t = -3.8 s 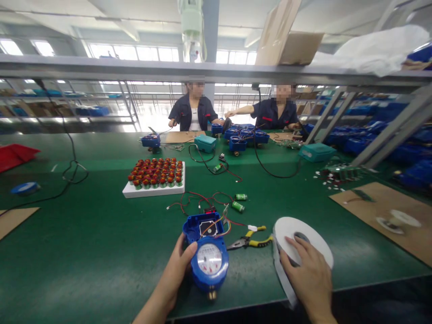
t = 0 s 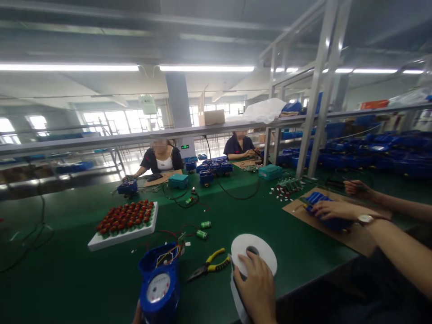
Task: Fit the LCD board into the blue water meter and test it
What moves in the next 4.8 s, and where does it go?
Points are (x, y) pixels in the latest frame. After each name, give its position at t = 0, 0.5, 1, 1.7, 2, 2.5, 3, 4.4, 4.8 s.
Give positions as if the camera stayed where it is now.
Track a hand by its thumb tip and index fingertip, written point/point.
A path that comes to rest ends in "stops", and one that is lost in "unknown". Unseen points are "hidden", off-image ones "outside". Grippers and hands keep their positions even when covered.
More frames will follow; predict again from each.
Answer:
green LCD circuit board: (181, 241) (181, 241) (181, 241) (180, 241) (177, 231) (166, 236) (164, 241) (166, 236) (167, 237)
right hand: (240, 265)/(239, 256) (239, 261)/(239, 254) (228, 232)/(232, 228) (176, 227)/(181, 236) (179, 228)/(180, 228) (169, 232)/(173, 229) (167, 237)/(169, 231) (172, 238)/(171, 228) (173, 238)/(173, 230)

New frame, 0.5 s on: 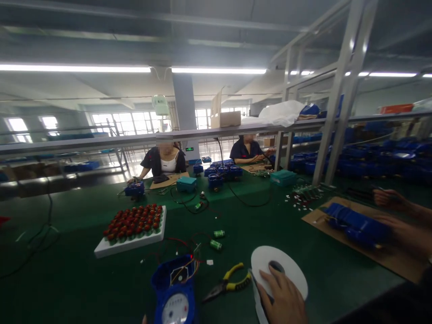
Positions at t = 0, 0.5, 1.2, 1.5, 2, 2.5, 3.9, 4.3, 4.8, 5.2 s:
green LCD circuit board: (196, 253) (196, 253) (196, 255) (192, 244) (180, 250) (179, 256) (181, 250) stops
right hand: (262, 283)/(260, 273) (248, 246)/(250, 241) (191, 239)/(195, 249) (195, 240)/(196, 241) (184, 245)/(187, 241) (183, 251)/(184, 243) (187, 252)/(185, 240) (188, 251)/(187, 242) stops

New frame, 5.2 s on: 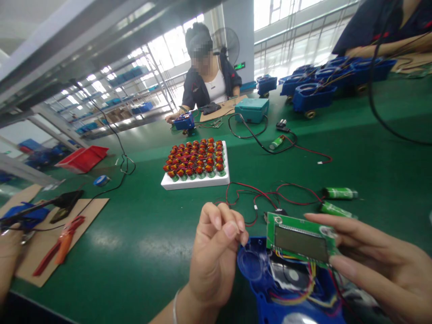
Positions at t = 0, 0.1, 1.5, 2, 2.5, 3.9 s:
green LCD circuit board: (301, 241) (300, 241) (299, 240) (275, 230) stops
left hand: (235, 224)/(219, 228) (240, 226)/(221, 231) (247, 231)/(233, 246) (236, 229)/(239, 242) (254, 244)/(243, 264) (249, 239)/(246, 269)
right hand: (320, 246)/(309, 220) (319, 247)/(307, 220) (324, 243)/(305, 221) (305, 236)/(296, 206) (295, 281)/(301, 310) (280, 260)/(286, 289)

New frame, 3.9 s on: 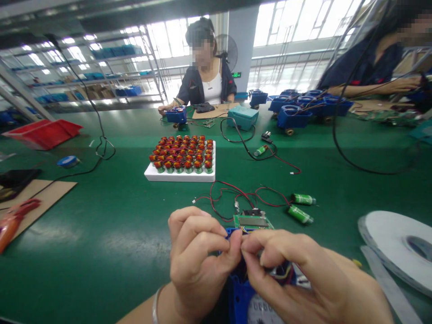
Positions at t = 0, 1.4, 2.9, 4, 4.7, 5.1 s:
green LCD circuit board: (252, 222) (252, 222) (252, 222) (253, 219) (259, 228) (260, 229)
left hand: (234, 227)/(229, 252) (236, 235)/(231, 255) (201, 205)/(194, 221) (230, 222)/(235, 210) (233, 244)/(236, 210) (235, 251)/(236, 211)
right hand: (261, 242)/(263, 265) (267, 231)/(266, 235) (326, 235)/(336, 232) (280, 223)/(265, 213) (282, 237)/(284, 231) (284, 238)/(278, 217)

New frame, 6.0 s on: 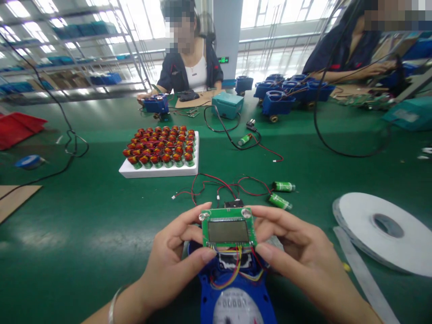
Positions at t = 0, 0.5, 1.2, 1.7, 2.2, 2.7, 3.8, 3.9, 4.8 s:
green LCD circuit board: (228, 229) (230, 233) (237, 273) (235, 282) (236, 287) (236, 286) (238, 292) (236, 291) (225, 245)
left hand: (213, 248)/(207, 205) (214, 252)/(206, 206) (212, 267)/(213, 276) (207, 267)/(207, 294) (208, 280)/(212, 299) (206, 276)/(212, 299) (216, 297)/(212, 307) (215, 293)/(207, 302) (204, 253)/(206, 213)
right hand: (255, 239)/(248, 213) (259, 242)/(246, 221) (262, 251)/(258, 270) (262, 257)/(260, 277) (264, 245)/(260, 259) (262, 241)/(256, 253) (254, 249)/(244, 245) (252, 253)/(241, 247) (261, 256)/(258, 226)

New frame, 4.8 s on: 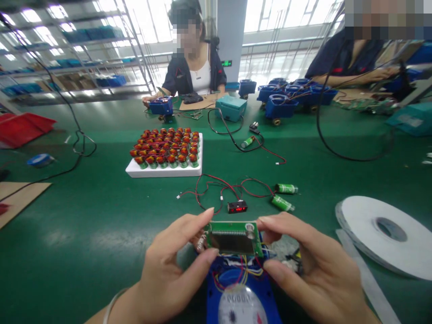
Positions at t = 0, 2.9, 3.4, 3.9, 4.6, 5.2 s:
blue water meter: (238, 283) hidden hidden (233, 261) (241, 274) (237, 274)

